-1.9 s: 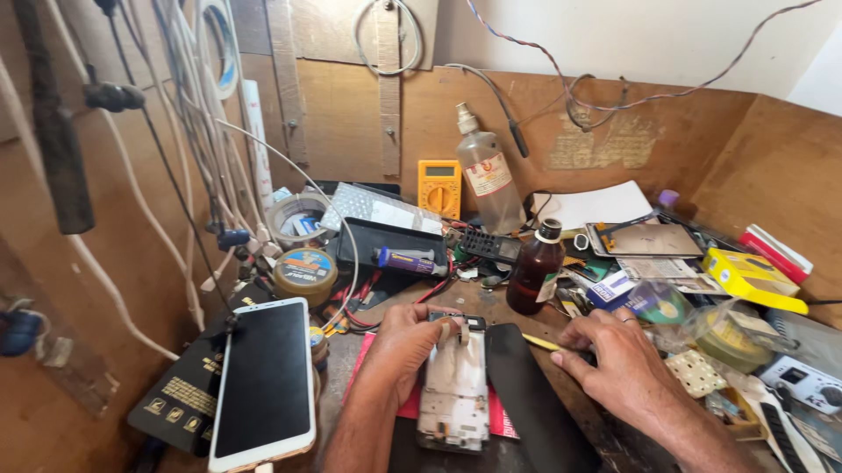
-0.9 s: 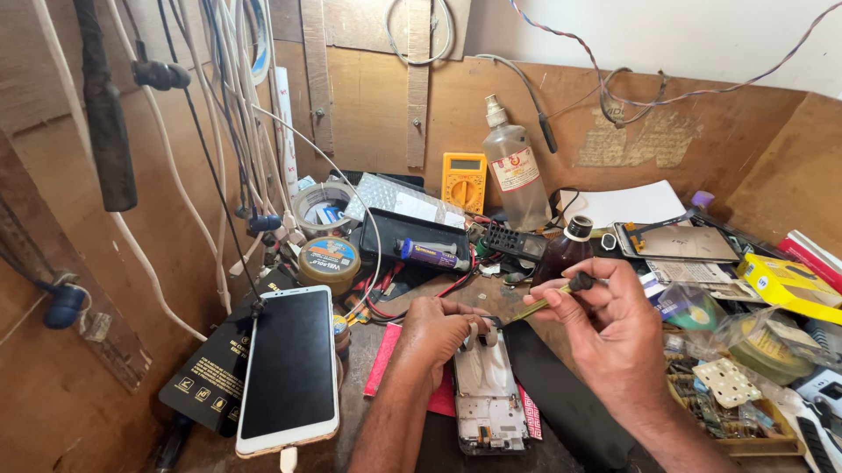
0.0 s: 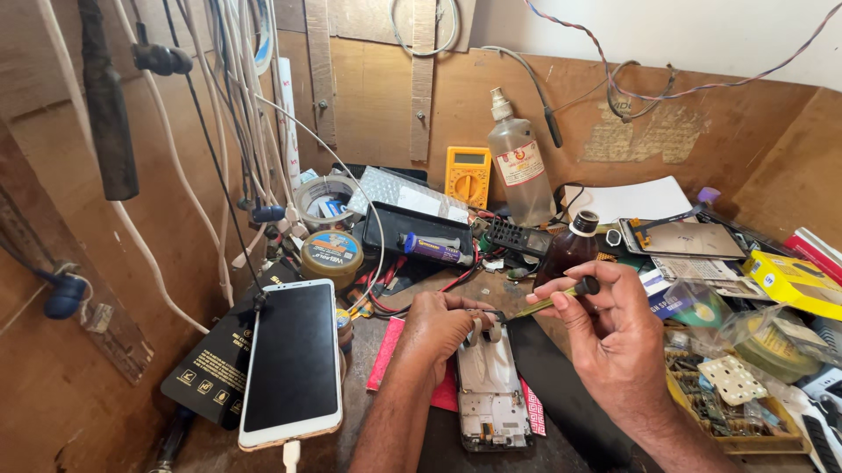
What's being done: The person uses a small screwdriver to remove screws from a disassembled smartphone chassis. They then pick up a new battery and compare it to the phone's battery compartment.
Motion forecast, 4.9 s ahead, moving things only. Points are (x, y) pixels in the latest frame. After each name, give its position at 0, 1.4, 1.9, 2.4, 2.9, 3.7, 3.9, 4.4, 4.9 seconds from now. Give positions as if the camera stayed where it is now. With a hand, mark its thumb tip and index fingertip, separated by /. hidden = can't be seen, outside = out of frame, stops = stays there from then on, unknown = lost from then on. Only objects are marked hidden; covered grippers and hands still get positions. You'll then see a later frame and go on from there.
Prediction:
small yellow screwdriver with black cap: (550, 302) (518, 295) (524, 287) (528, 290) (532, 290) (529, 277) (539, 283) (541, 276) (545, 277)
left hand: (490, 322)/(493, 313) (484, 321)/(489, 313) (491, 325)/(492, 314) (492, 324)/(493, 314) (490, 325)/(493, 317) (480, 340)/(486, 308) stops
right hand: (561, 297)/(574, 273) (512, 292)/(533, 277) (517, 296)/(522, 280) (523, 303)/(533, 281) (527, 305)/(535, 288) (514, 283)/(533, 230) (536, 282)/(543, 261) (537, 285)/(550, 233) (536, 275)/(553, 223)

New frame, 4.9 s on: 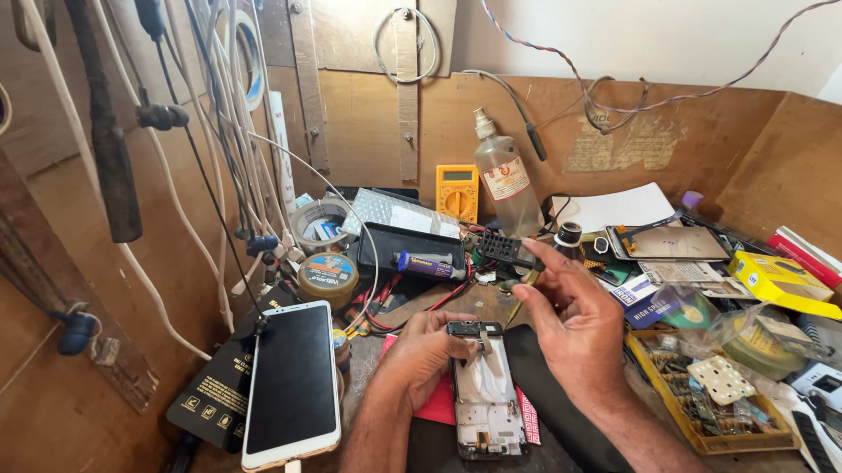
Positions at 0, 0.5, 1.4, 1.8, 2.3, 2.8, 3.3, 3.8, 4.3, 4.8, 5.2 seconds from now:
small yellow screwdriver with black cap: (526, 289) (548, 299) (471, 285) (469, 288) (467, 290) (465, 284) (462, 281) (463, 276) (465, 284) stops
right hand: (517, 288)/(529, 237) (554, 293)/(568, 250) (472, 285)/(480, 243) (456, 294)/(477, 246) (461, 302)/(470, 245) (446, 301)/(466, 240) (455, 286)/(466, 234) (456, 291)/(466, 236) (464, 277)/(467, 231) (454, 285)/(466, 230) (463, 276)/(472, 230)

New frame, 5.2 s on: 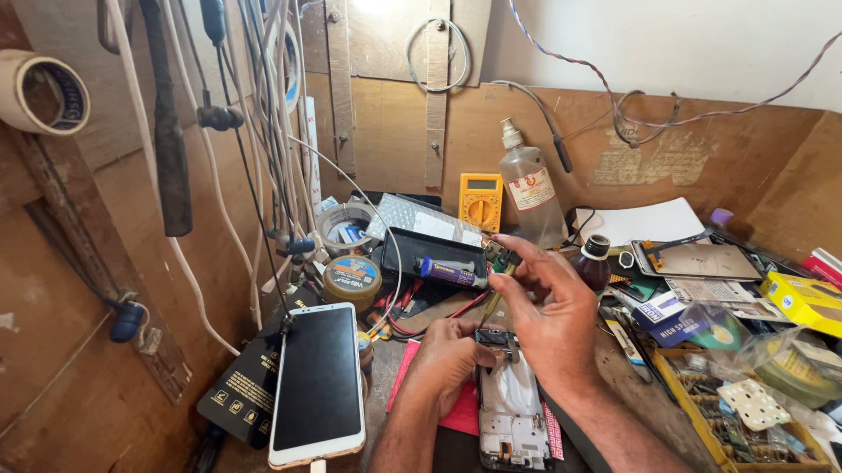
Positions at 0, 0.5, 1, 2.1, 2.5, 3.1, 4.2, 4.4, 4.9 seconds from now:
small yellow screwdriver with black cap: (499, 289) (516, 286) (620, 309) (656, 320) (664, 319) (635, 386) hidden hidden hidden
right hand: (493, 282)/(505, 237) (516, 285)/(538, 228) (617, 309)/(654, 254) (646, 316)/(639, 317) (655, 312)/(647, 311) (628, 396)/(649, 386) (521, 346)/(520, 327) stops

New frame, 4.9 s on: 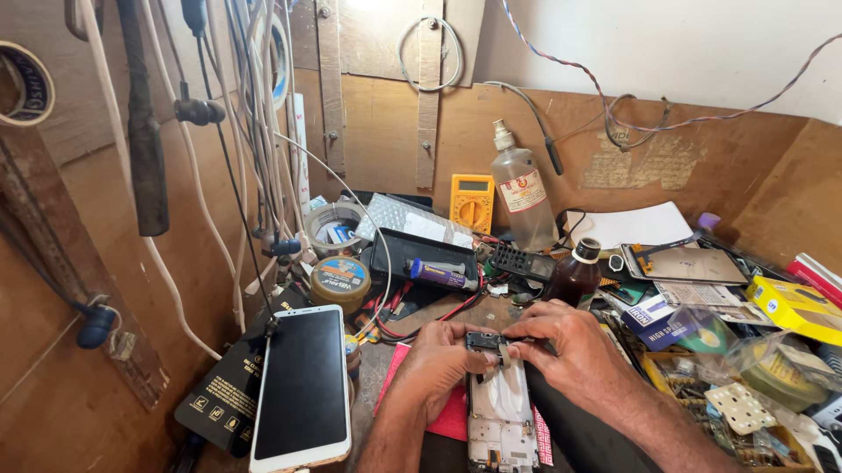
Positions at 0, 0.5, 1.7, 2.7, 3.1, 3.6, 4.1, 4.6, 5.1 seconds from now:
left hand: (494, 365)/(499, 341) (495, 364)/(499, 340) (487, 332)/(491, 330) (483, 325)/(487, 322) (482, 328)/(488, 326) (487, 336)/(490, 327) stops
right hand: (513, 355)/(508, 332) (512, 357)/(508, 336) (485, 374)/(511, 356) (511, 329)/(512, 332) (508, 330)/(510, 335) (507, 326)/(505, 336) (504, 336)/(502, 337) (516, 331)/(513, 333) (554, 330)/(558, 327)

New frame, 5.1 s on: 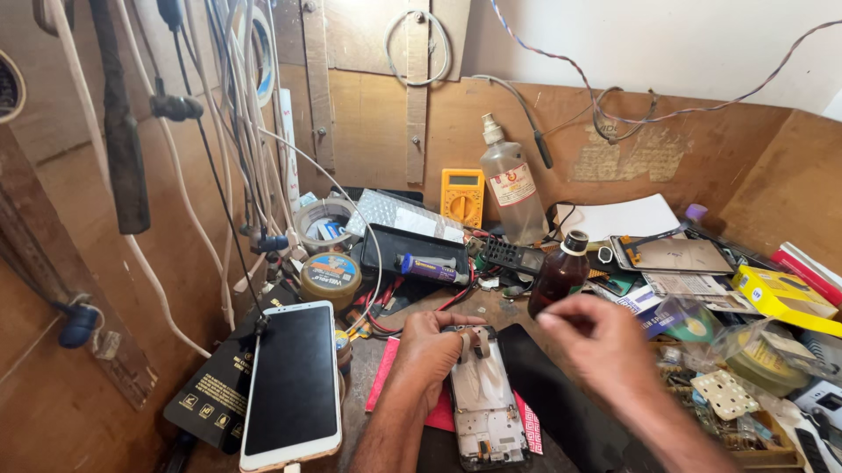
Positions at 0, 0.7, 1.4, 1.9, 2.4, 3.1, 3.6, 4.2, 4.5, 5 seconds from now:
small yellow screwdriver with black cap: hidden (606, 335) (539, 304) (538, 309) (536, 312) (534, 313) (528, 304) (521, 309) (515, 309) (514, 307)
right hand: (543, 323)/(548, 319) (613, 347)/(624, 351) (539, 306)/(560, 262) (534, 311)/(555, 266) (536, 314)/(553, 271) (532, 315)/(549, 272) (515, 300)/(540, 285) (509, 302)/(545, 290) (501, 312)/(532, 299) (500, 311)/(533, 298)

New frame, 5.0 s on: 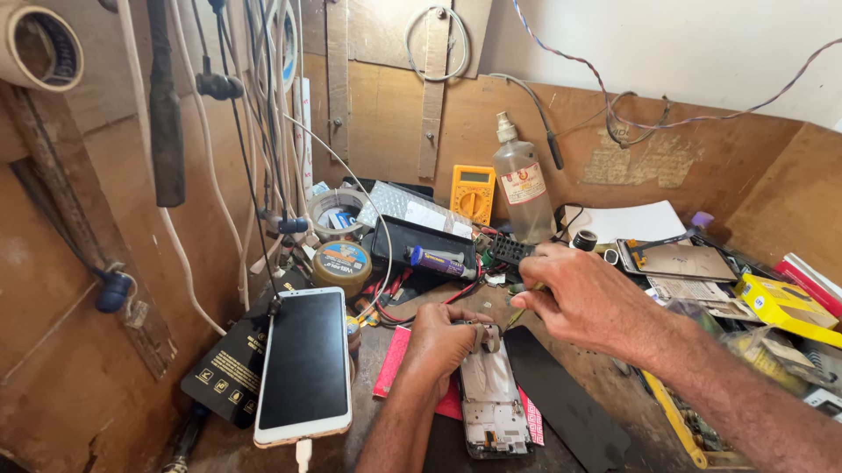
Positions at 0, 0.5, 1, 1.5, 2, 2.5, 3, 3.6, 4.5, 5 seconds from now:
small yellow screwdriver with black cap: (525, 304) (526, 303) (529, 299) (528, 289) (533, 298) (538, 299) (539, 296) (536, 299) (538, 327) (511, 323)
right hand: (512, 306)/(544, 295) (520, 314)/(536, 298) (522, 287)/(526, 275) (516, 289)/(541, 244) (530, 298)/(547, 252) (537, 304)/(557, 254) (525, 308)/(549, 259) (540, 300)/(557, 252) (516, 332)/(522, 321) (507, 335)/(518, 323)

